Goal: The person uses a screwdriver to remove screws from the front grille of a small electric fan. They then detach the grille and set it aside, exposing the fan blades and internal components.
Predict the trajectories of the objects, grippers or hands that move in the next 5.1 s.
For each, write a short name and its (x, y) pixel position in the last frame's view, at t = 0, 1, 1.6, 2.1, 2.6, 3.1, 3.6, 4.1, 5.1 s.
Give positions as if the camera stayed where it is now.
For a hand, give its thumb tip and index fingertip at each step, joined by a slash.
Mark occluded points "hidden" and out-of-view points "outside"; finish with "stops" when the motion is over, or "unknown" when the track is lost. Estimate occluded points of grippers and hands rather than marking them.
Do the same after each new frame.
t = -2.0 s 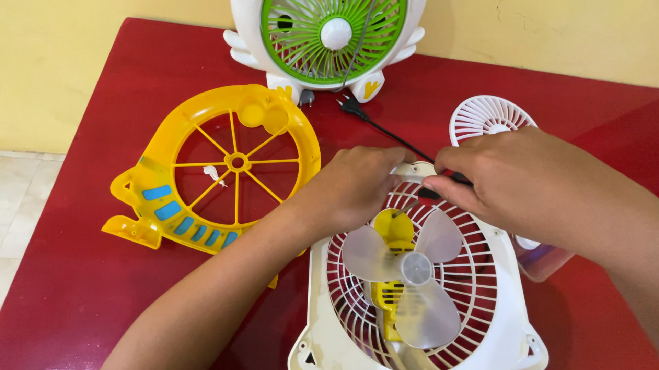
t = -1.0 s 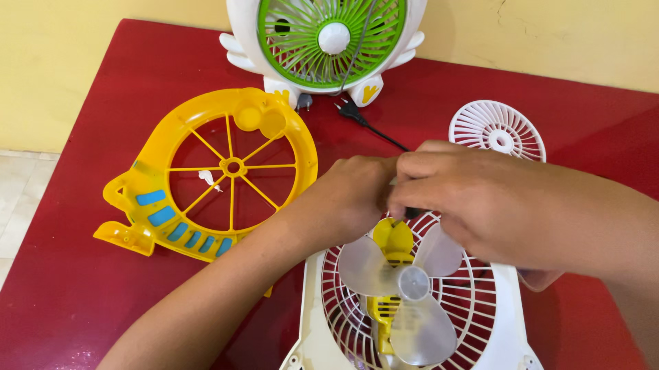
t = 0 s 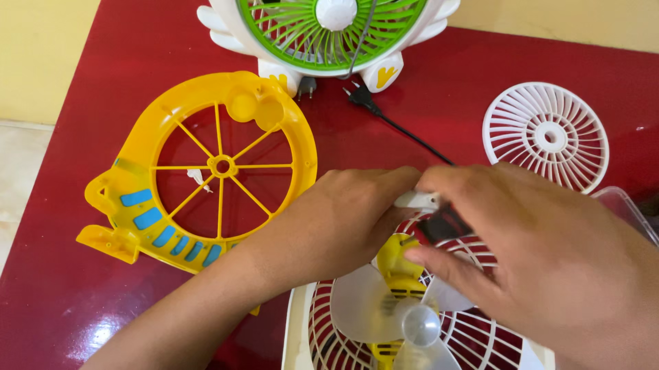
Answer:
red and black screwdriver: (445, 225) (455, 238) (451, 231) (443, 237) (448, 224) (446, 224) (425, 230) (446, 240) (462, 233)
left hand: (411, 215)/(424, 188) (406, 211)/(421, 182) (409, 216)/(426, 185) (409, 215)/(423, 189) (418, 259)/(452, 206) (424, 256)/(448, 213) (429, 263)/(454, 218) (438, 261)/(445, 218) (423, 257)/(441, 227)
right hand: (421, 251)/(431, 183) (449, 262)/(449, 222) (421, 236)/(455, 220) (427, 250)/(423, 227) (447, 243)/(430, 213) (429, 241)/(413, 196) (456, 250)/(429, 230) (434, 259)/(437, 219) (459, 250)/(463, 203)

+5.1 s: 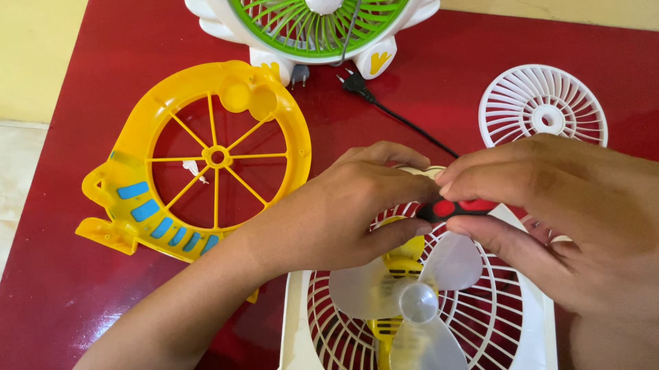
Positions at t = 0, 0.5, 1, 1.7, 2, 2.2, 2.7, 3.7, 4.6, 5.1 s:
red and black screwdriver: (451, 209) (449, 242) (429, 215) (431, 200) (438, 215) (451, 214) (549, 265) (479, 326) hidden hidden
left hand: (416, 237)/(433, 207) (412, 250)/(442, 218) (419, 237)/(436, 202) (413, 249)/(436, 211) (416, 245)/(433, 205) (422, 251)/(440, 192) (421, 332)/(440, 282) (406, 329)/(437, 289) (408, 324)/(447, 290) (405, 323)/(429, 303)
right hand: (449, 227)/(452, 179) (440, 261)/(421, 249) (421, 247)/(425, 194) (459, 225)/(419, 217) (403, 238)/(409, 165) (453, 241)/(457, 188) (561, 291)/(553, 239) outside/(477, 358) (492, 358)/(450, 325) outside/(465, 339)

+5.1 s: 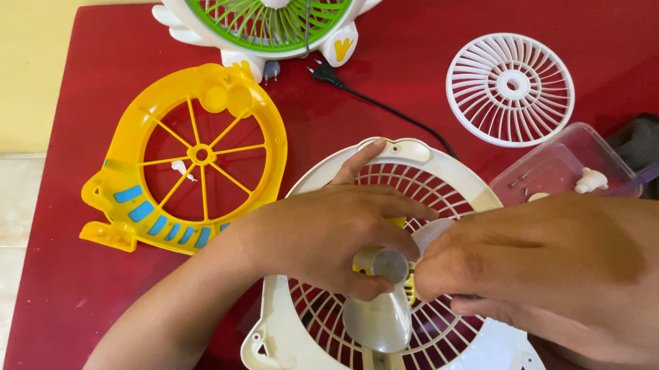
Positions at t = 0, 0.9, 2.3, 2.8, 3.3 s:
red and black screwdriver: hidden hidden (412, 228) (361, 244) (383, 223)
white fan housing with clear blades and yellow motor: (389, 267) (390, 269) (381, 256) (358, 232) (358, 229)
left hand: (381, 290)/(404, 269) (379, 293)/(404, 259) (365, 281)/(381, 240) (332, 244)/(355, 202) (337, 244)/(378, 183)
right hand: (470, 319)/(426, 292) (433, 338)/(410, 312) (414, 275)/(387, 236) (365, 290)/(339, 260) (420, 235)/(371, 251)

